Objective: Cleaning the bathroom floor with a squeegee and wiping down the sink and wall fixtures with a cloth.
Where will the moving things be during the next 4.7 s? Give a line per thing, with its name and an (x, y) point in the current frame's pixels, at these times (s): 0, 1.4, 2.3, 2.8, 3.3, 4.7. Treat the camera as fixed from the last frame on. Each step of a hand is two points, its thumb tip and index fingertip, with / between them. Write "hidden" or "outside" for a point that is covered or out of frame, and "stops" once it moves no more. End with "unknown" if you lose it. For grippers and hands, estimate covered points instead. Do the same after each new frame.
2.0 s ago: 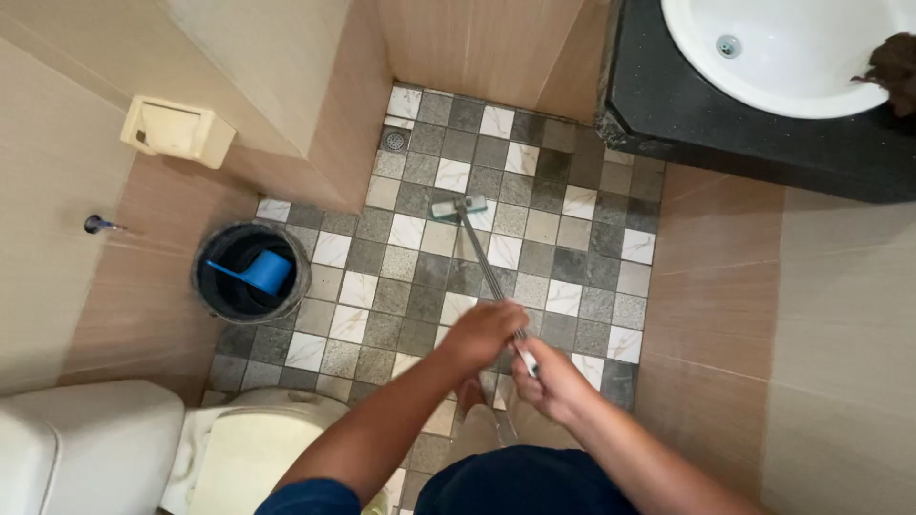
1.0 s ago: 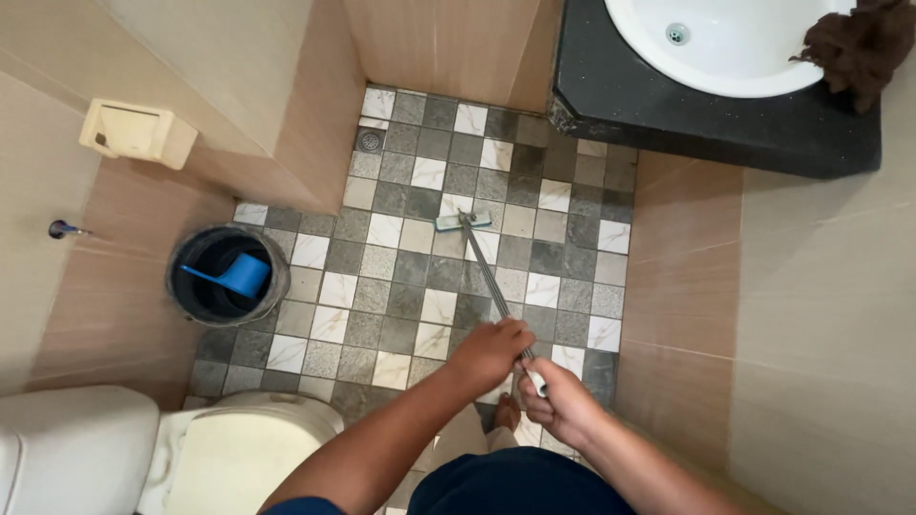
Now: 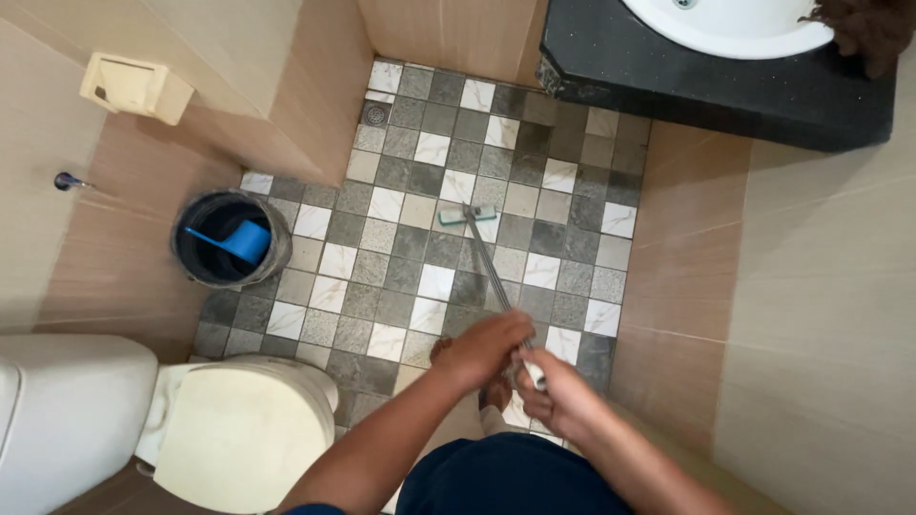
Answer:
long-handled floor squeegee brush: (488, 265) (479, 256) (475, 285) (442, 206) (480, 278) (477, 264)
left hand: (515, 349)/(529, 334) (507, 331)/(517, 315) (508, 383)/(521, 363) (457, 258)/(471, 236) (518, 374)/(529, 352) (511, 338)/(519, 320)
right hand: (525, 354)/(518, 364) (519, 325)/(511, 337) (518, 387)/(511, 396) (463, 246)/(461, 260) (532, 380)/(524, 390) (513, 350)/(505, 357)

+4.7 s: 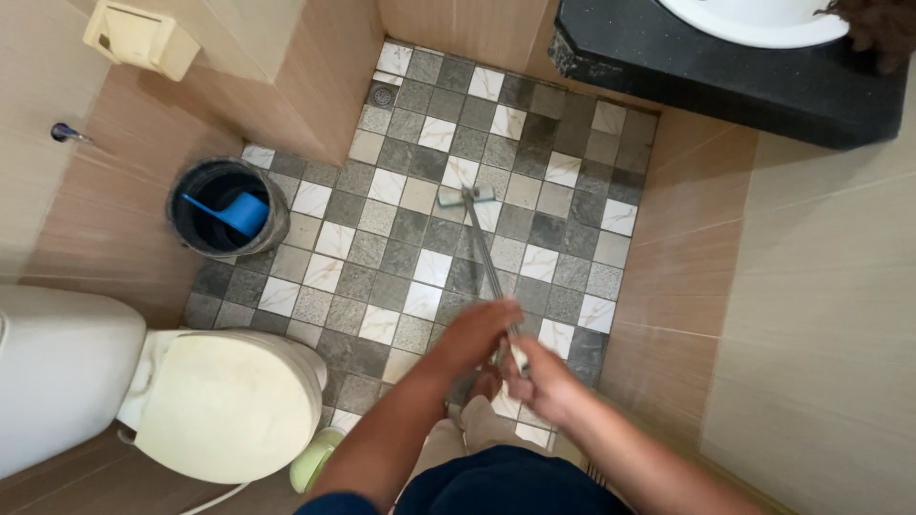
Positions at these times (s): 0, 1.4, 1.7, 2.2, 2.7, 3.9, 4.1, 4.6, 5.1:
long-handled floor squeegee brush: (484, 250) (467, 188) (472, 219) (454, 251) (430, 221) (416, 230) (437, 264) (421, 232) (432, 283)
left hand: (512, 327)/(522, 310) (479, 250)/(489, 229) (488, 295)/(505, 280) (498, 339)/(502, 332) (466, 285)/(477, 269) (443, 308)/(455, 279) (468, 358)/(484, 331) (438, 298)/(455, 276) (458, 376)/(473, 353)
right hand: (514, 339)/(505, 345) (486, 239)/(482, 254) (501, 289)/(497, 302) (509, 348)/(498, 354) (477, 279)/(473, 294) (454, 295)/(450, 309) (484, 354)/(474, 365) (453, 287)/(449, 303) (475, 373)/(467, 383)

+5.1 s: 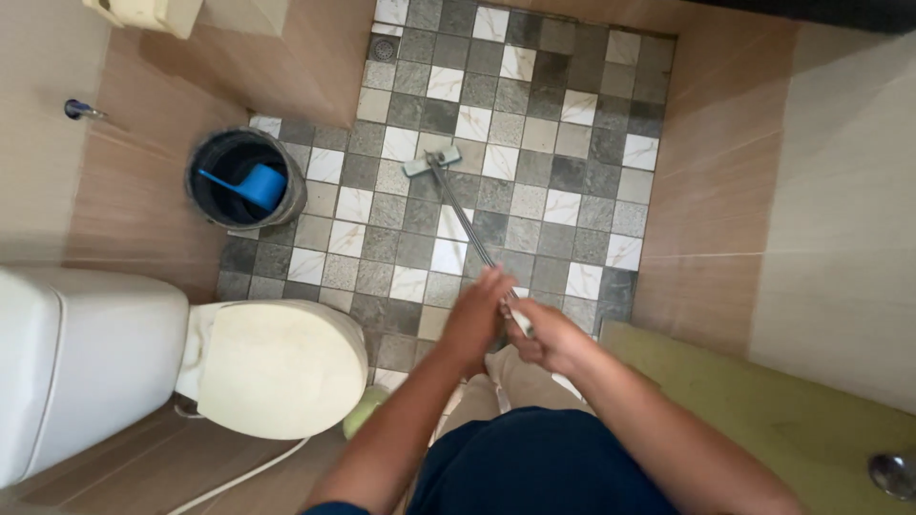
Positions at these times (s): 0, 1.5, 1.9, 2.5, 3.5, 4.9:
long-handled floor squeegee brush: (462, 217) (481, 222) (452, 146) (492, 232) (514, 223) (599, 230)
left hand: (498, 309)/(511, 284) (508, 306)/(527, 286) (470, 207)/(484, 188) (520, 334)/(537, 304) (525, 318)/(544, 292) (570, 314)/(594, 300)
right hand: (515, 303)/(507, 314) (522, 305)/(512, 316) (478, 199)/(476, 213) (528, 332)/(517, 341) (538, 312)/(527, 323) (583, 320)/(572, 327)

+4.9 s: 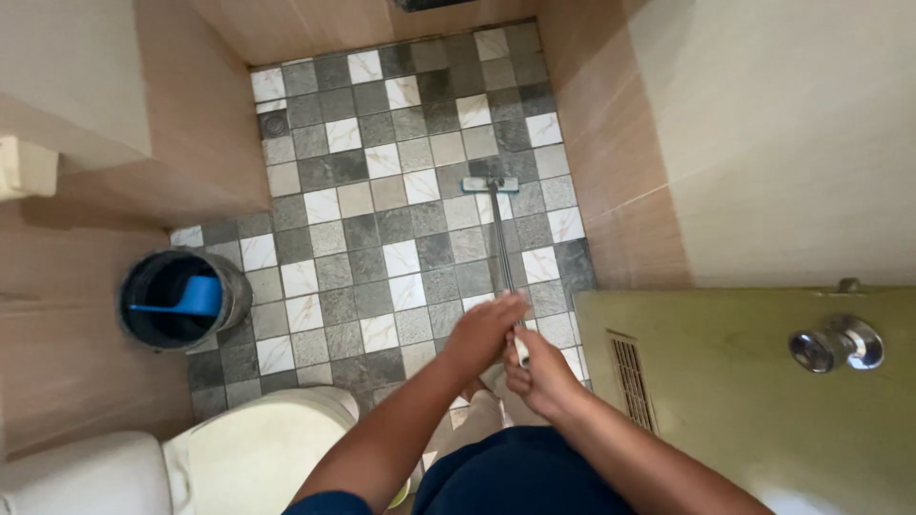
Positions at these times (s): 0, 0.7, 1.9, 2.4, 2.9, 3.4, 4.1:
long-handled floor squeegee brush: (502, 243) (524, 194) (561, 244) (542, 235) (482, 164) (483, 189) (467, 80)
left hand: (507, 329)/(523, 308) (534, 267)/(545, 250) (581, 338)/(595, 318) (573, 317)/(581, 305) (504, 235)/(513, 209) (520, 284)/(531, 257) (473, 139)/(484, 111)
right hand: (520, 331)/(513, 341) (542, 261)/(538, 283) (593, 338)/(585, 347) (577, 313)/(573, 328) (514, 218)/(513, 233) (533, 285)/(523, 297) (478, 123)/(478, 137)

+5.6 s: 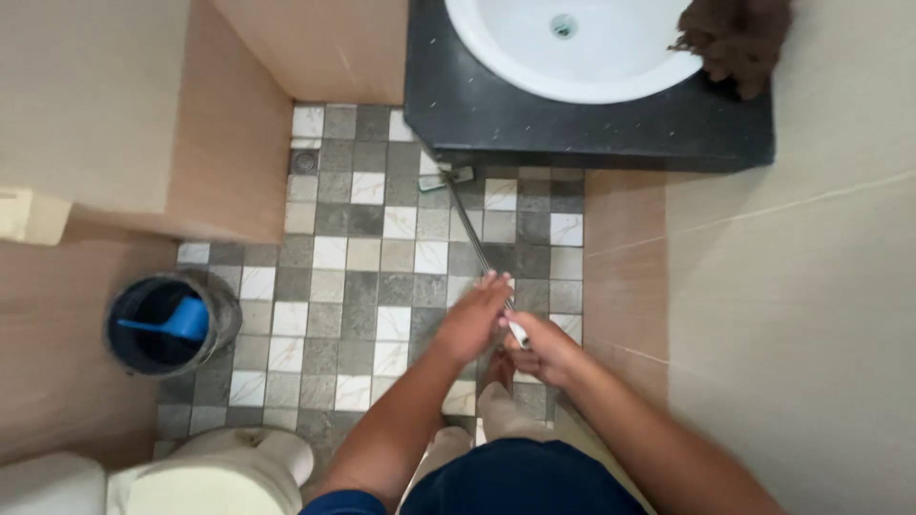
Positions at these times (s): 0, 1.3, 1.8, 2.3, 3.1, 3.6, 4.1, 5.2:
long-handled floor squeegee brush: (468, 227) (408, 324) (341, 267) (359, 352) (284, 296) (326, 361) (273, 291) (304, 297)
left hand: (502, 317)/(510, 289) (469, 420)/(469, 394) (385, 337)/(383, 310) (436, 441)/(430, 408) (324, 339)/(330, 321) (399, 447)/(391, 420) (325, 352)/(323, 319) (329, 335)/(344, 326)
right hand: (510, 314)/(507, 331) (475, 422)/(469, 432) (383, 320)/(384, 336) (434, 448)/(429, 458) (326, 337)/(329, 354) (396, 455)/(403, 466) (317, 340)/(325, 357) (343, 348)/(346, 368)

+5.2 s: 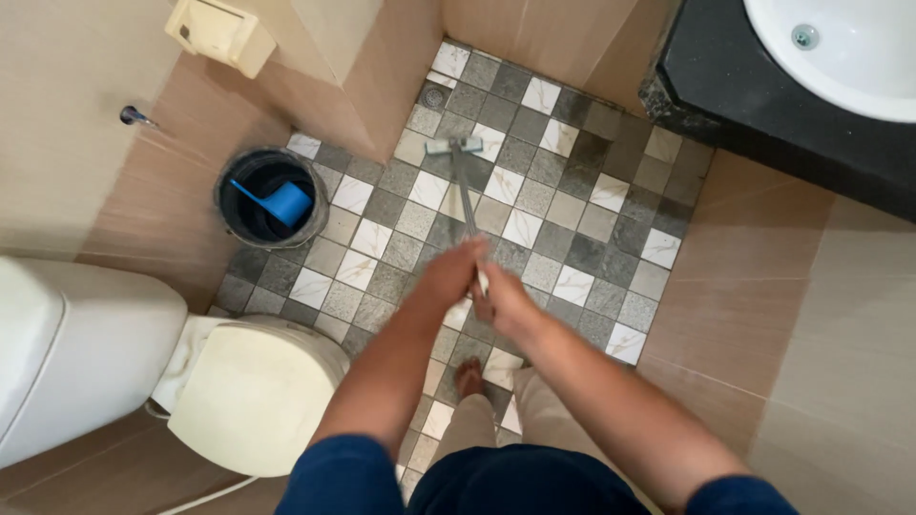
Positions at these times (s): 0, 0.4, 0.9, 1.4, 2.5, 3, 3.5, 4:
long-handled floor squeegee brush: (467, 200) (489, 188) (536, 237) (580, 135) (586, 144) (594, 226) (553, 146) (580, 214)
left hand: (480, 243)/(485, 243) (511, 251)/(516, 240) (542, 354)/(559, 316) (567, 196)/(582, 178) (592, 215)/(602, 195) (617, 334)/(632, 304) (568, 211)/(581, 194) (586, 314)/(596, 294)
right hand: (483, 261)/(479, 280) (519, 254)/(513, 267) (557, 349)/(546, 356) (576, 190)/(566, 203) (597, 213)/(594, 227) (637, 333)/(628, 343) (581, 206)/(576, 218) (596, 314)/(585, 325)

